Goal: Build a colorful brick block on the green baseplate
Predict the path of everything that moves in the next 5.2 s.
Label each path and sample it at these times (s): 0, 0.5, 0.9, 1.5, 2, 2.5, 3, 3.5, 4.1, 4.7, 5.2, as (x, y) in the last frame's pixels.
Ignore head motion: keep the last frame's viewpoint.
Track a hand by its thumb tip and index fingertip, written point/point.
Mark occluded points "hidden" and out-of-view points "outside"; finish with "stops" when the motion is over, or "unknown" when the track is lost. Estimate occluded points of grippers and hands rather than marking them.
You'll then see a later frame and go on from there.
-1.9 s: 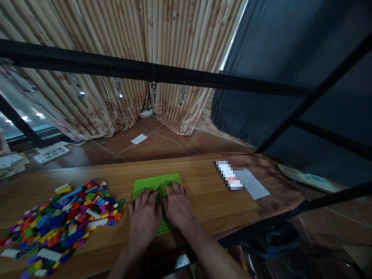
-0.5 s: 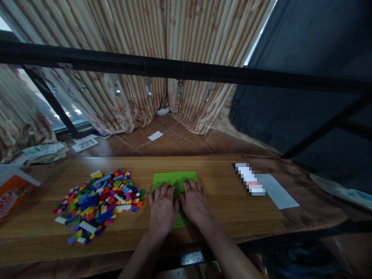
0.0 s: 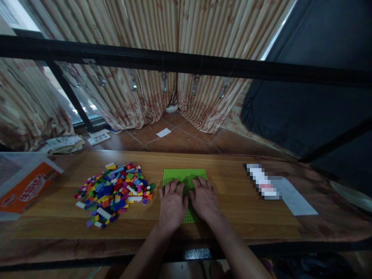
blue rectangular brick: hidden hidden hidden (120, 206) (131, 191) (164, 190) (165, 187) (174, 183) (183, 185) stops
small purple brick: hidden hidden hidden hidden hidden (165, 197) (183, 180) (193, 183) (194, 186) stops
left hand: (185, 195)/(185, 186) (153, 189)/(157, 179) (108, 198)/(119, 186) (121, 213)/(124, 204) (132, 196)/(133, 192) (170, 194)/(169, 192) (167, 190)/(167, 186) (172, 185)/(177, 181) (180, 187)/(186, 184) (178, 188)/(182, 180) (179, 188)/(185, 182)
right hand: (192, 191)/(192, 183) (192, 189)/(194, 182) (194, 188)/(197, 182) (186, 187)/(186, 182) (177, 186)/(175, 183) (165, 192)/(165, 187) (184, 180)/(183, 173) (193, 183)/(189, 181) (195, 189)/(190, 184) (196, 190)/(191, 187) (196, 189)/(192, 187)

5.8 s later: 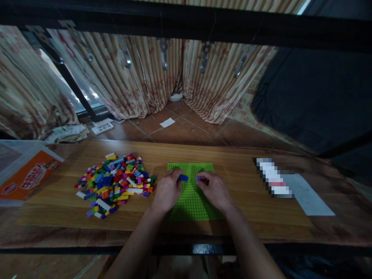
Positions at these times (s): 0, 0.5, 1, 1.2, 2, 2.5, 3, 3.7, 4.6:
small purple brick: (198, 179) (194, 178) hidden hidden hidden hidden hidden (195, 182) (190, 178)
left hand: (179, 182)/(186, 172) (170, 180)/(177, 171) (173, 182)/(180, 177) (173, 183)/(179, 177) (172, 183)/(181, 175) (174, 187)/(184, 177) (177, 187)/(183, 176) (174, 182)/(179, 171) (179, 190)/(190, 176)
right hand: (198, 181)/(195, 179) (194, 180)/(191, 178) (185, 181)/(183, 178) (188, 178)/(186, 176) (187, 179)/(183, 177) (188, 179)/(183, 178) (187, 179)/(182, 179) (196, 185)/(198, 179) (192, 178)/(187, 176)

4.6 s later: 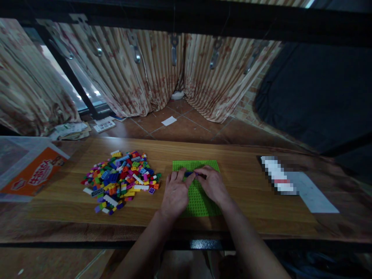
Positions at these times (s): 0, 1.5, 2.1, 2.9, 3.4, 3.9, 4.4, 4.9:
left hand: (184, 187)/(194, 173) (151, 173)/(155, 168) (133, 177)/(145, 165) (107, 174)/(110, 162) (94, 180)/(95, 170) (105, 181)/(105, 172) (107, 178)/(110, 173) (112, 180)/(109, 173)
right hand: (196, 175)/(192, 173) (200, 170)/(197, 170) (201, 169)/(198, 170) (199, 170)/(198, 170) (197, 172)/(196, 171) stops

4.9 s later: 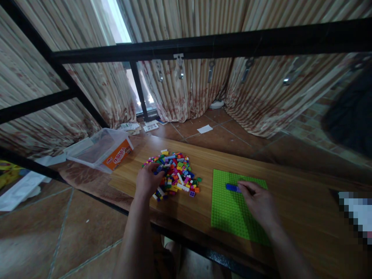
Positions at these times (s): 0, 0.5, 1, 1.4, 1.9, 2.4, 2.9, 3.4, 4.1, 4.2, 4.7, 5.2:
blue rectangular brick: hidden (166, 169) (167, 169) (169, 169) (228, 183) (247, 187) (248, 188) (251, 189) stops
left hand: (163, 171)/(160, 165) (168, 173)/(165, 166) (169, 173)/(165, 166) (168, 174)/(167, 166) (228, 188)/(231, 180) (242, 195)/(247, 183) (220, 188)/(228, 179) (231, 199)/(242, 187) (237, 198)/(240, 188) (236, 198)/(240, 188) (232, 202)/(241, 187) (221, 184)/(224, 171)
right hand: (240, 185)/(237, 184) (242, 184)/(238, 183) (242, 185)/(238, 183) (242, 184)/(238, 183) (236, 183)/(231, 180) (249, 190)/(244, 184) (248, 190)/(240, 185) (248, 191)/(243, 179) (248, 190)/(241, 181) (248, 190)/(241, 182) (251, 190)/(249, 178) (261, 185)/(255, 179)

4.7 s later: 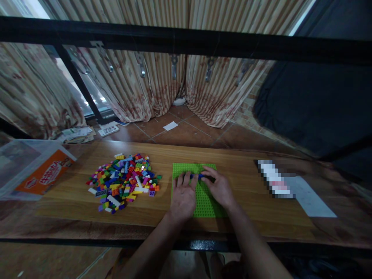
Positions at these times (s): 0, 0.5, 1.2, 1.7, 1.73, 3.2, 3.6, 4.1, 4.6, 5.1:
light gray brick: hidden hidden hidden hidden hidden (165, 176) (160, 176) (167, 179) (187, 181) (188, 182)
left hand: (190, 192)/(197, 176) (178, 178)/(181, 165) (103, 182)/(106, 178) (98, 200)/(103, 194) (99, 200)/(103, 194) (170, 179)/(170, 179) (158, 178)/(162, 177) (165, 179)/(168, 179) (183, 184)/(188, 181) (182, 188)/(186, 180)
right hand: (203, 177)/(202, 166) (209, 171)/(206, 167) (195, 180)/(192, 178) (196, 178)/(195, 177) (196, 179)/(195, 178) (172, 177)/(170, 173) (162, 188)/(156, 189) (173, 180)/(169, 175) (188, 186)/(186, 177) (190, 187)/(187, 178)

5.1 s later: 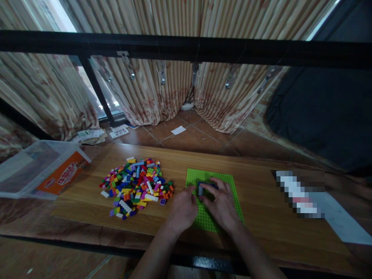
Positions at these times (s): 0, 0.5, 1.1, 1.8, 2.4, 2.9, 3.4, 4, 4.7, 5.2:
purple square brick: (163, 201) (163, 201) (163, 201) (163, 201) (163, 201) (163, 201) (163, 201) (161, 201) (203, 200) (200, 198)
left hand: (195, 196)/(199, 187) (197, 196)/(202, 190) (196, 197)/(202, 190) (196, 202)/(201, 189) (198, 202)/(202, 190) (160, 173)/(162, 166) (122, 173)/(122, 168) (128, 173)/(129, 168) (188, 198)/(195, 199) (194, 202)/(199, 199)
right hand: (203, 196)/(200, 185) (208, 193)/(205, 188) (208, 195)/(203, 191) (207, 194)/(201, 191) (211, 191)/(203, 189) (217, 186)/(211, 183) (172, 204)/(168, 202) (162, 205)/(158, 206) (204, 200)/(200, 200) (203, 196)/(200, 199)

